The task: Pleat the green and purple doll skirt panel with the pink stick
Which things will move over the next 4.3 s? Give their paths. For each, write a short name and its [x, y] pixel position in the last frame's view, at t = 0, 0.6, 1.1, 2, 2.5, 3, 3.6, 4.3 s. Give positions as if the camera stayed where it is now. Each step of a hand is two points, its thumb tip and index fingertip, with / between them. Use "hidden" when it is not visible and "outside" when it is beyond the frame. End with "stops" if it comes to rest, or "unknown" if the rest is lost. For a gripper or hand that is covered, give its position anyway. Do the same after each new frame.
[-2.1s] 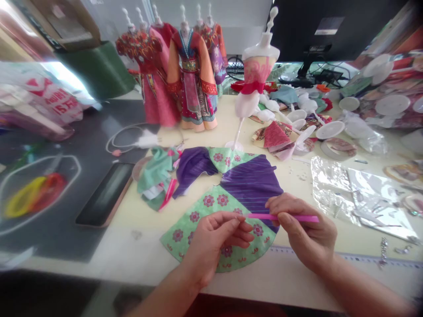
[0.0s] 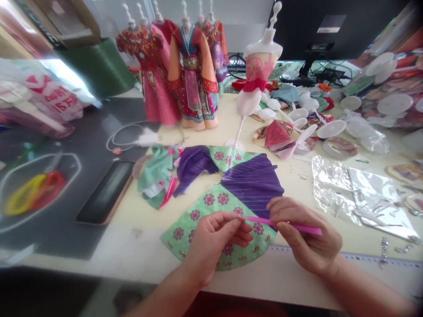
pink stick tool: [283, 225] [285, 221] [282, 210] [272, 234] [272, 231] [267, 231] [272, 229] [276, 245]
left hand: [243, 218]/[245, 223] [242, 217]/[244, 220] [234, 215]/[238, 218] [213, 246]/[221, 246] [233, 260]/[243, 261] [234, 260]/[245, 262] stops
right hand: [278, 223]/[273, 226] [278, 219]/[274, 221] [280, 208]/[279, 212] [273, 228]/[273, 235] [271, 223]/[274, 232] [266, 224]/[269, 232] [271, 222]/[273, 231] [274, 243]/[274, 247]

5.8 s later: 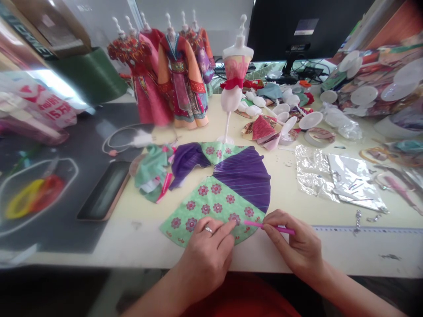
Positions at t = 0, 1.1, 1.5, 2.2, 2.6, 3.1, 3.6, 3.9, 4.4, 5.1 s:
pink stick tool: [268, 227] [265, 227] [265, 227] [265, 227] [273, 221] [266, 227] [260, 252] [248, 258] [252, 256] [255, 257]
left hand: [228, 243]/[236, 242] [228, 246]/[236, 244] [228, 245]/[235, 243] [228, 244]/[233, 244] [225, 245]/[232, 245] [214, 246]/[226, 246] [214, 219]/[222, 218] [214, 218]/[222, 219] [219, 219]/[225, 221] [219, 220]/[226, 224]
right hand: [267, 227]/[267, 231] [262, 226]/[262, 228] [263, 226]/[263, 229] [263, 227]/[262, 229] [273, 221]/[268, 221] [273, 252]/[257, 237] [264, 256]/[248, 252] [255, 264]/[238, 262] [257, 258]/[241, 258] [261, 259]/[244, 260]

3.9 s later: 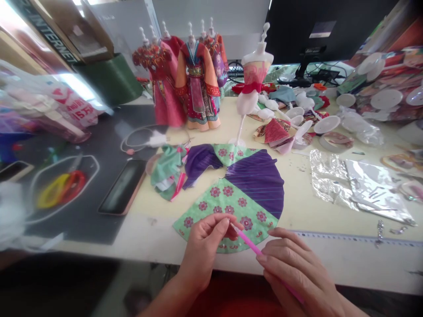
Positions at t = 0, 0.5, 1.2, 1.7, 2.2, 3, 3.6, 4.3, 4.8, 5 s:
pink stick tool: [266, 260] [270, 259] [273, 259] [272, 256] [283, 255] [286, 272] [282, 270] [283, 269] [282, 267] [287, 265]
left hand: [229, 218]/[236, 220] [234, 220]/[240, 222] [234, 221]/[241, 225] [233, 222]/[240, 225] [225, 217]/[232, 220] [242, 265]/[251, 260] stops
right hand: [272, 267]/[257, 263] [274, 261]/[259, 259] [278, 263]/[263, 261] [278, 260]/[264, 259] [288, 259]/[274, 256] [290, 270]/[278, 272] [285, 268]/[273, 269] [286, 269]/[275, 269] [287, 268]/[275, 268] [290, 268]/[279, 265]

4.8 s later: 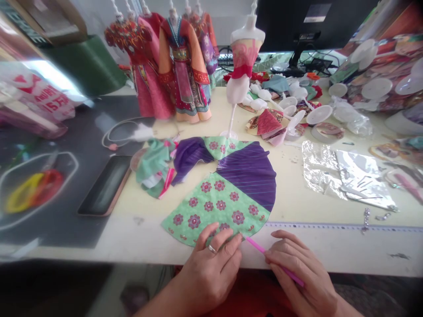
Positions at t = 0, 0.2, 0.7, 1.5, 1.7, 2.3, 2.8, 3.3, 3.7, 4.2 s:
pink stick tool: [273, 261] [277, 259] [281, 255] [284, 256] [284, 254] [281, 260] [279, 267] [269, 262] [301, 266] [286, 307]
left hand: [233, 259]/[241, 255] [233, 260]/[242, 254] [234, 260]/[243, 257] [230, 253]/[244, 256] [226, 240]/[238, 241] [218, 211]/[227, 212] [222, 213]/[236, 214] [226, 216]/[241, 217] [203, 205]/[216, 205] [201, 223]/[213, 228]
right hand: [277, 261]/[266, 262] [280, 261]/[270, 259] [283, 258]/[275, 258] [286, 257]/[277, 255] [286, 258]/[278, 256] [285, 262]/[273, 259] [284, 268]/[269, 266] [275, 264]/[261, 264] [299, 264]/[289, 260] [294, 316]/[282, 316]

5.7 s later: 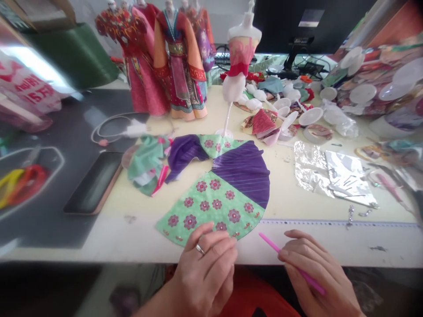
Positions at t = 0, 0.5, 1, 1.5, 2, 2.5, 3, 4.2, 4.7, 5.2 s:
pink stick tool: [290, 262] [285, 257] [282, 254] [282, 253] [290, 256] [299, 253] [295, 271] [298, 272] [302, 236] [295, 221]
left hand: [226, 264]/[241, 254] [243, 251]/[252, 243] [243, 250]/[251, 242] [244, 248]/[250, 241] [241, 243]/[249, 245] [239, 233]/[254, 227] [238, 233]/[245, 235] [239, 235]/[242, 236] [243, 238]/[245, 237] [262, 239]/[263, 232]
right hand: [292, 261]/[279, 258] [287, 257]/[275, 254] [284, 253]/[271, 251] [283, 252]/[270, 250] [289, 256]/[280, 252] [297, 255]/[291, 247] [293, 272]/[284, 269] [299, 272]/[288, 268] [302, 239]/[295, 234] [298, 221]/[290, 223]

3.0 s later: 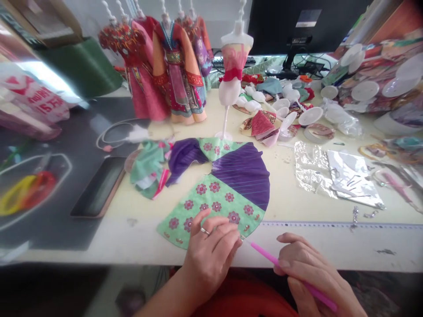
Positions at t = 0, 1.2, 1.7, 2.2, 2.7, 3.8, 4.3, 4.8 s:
pink stick tool: [293, 274] [295, 275] [301, 239] [294, 224] [293, 224] [307, 224] stops
left hand: [236, 236]/[243, 238] [237, 237]/[240, 238] [241, 240]/[244, 239] [261, 241]/[262, 234] [263, 240]/[262, 233] [273, 247]/[270, 224] [263, 247]/[268, 222] [254, 254]/[259, 232]
right hand: [292, 275]/[280, 272] [297, 276]/[284, 271] [301, 241]/[293, 237] [297, 223]/[290, 225] [296, 223]/[288, 226] [311, 224]/[305, 221] stops

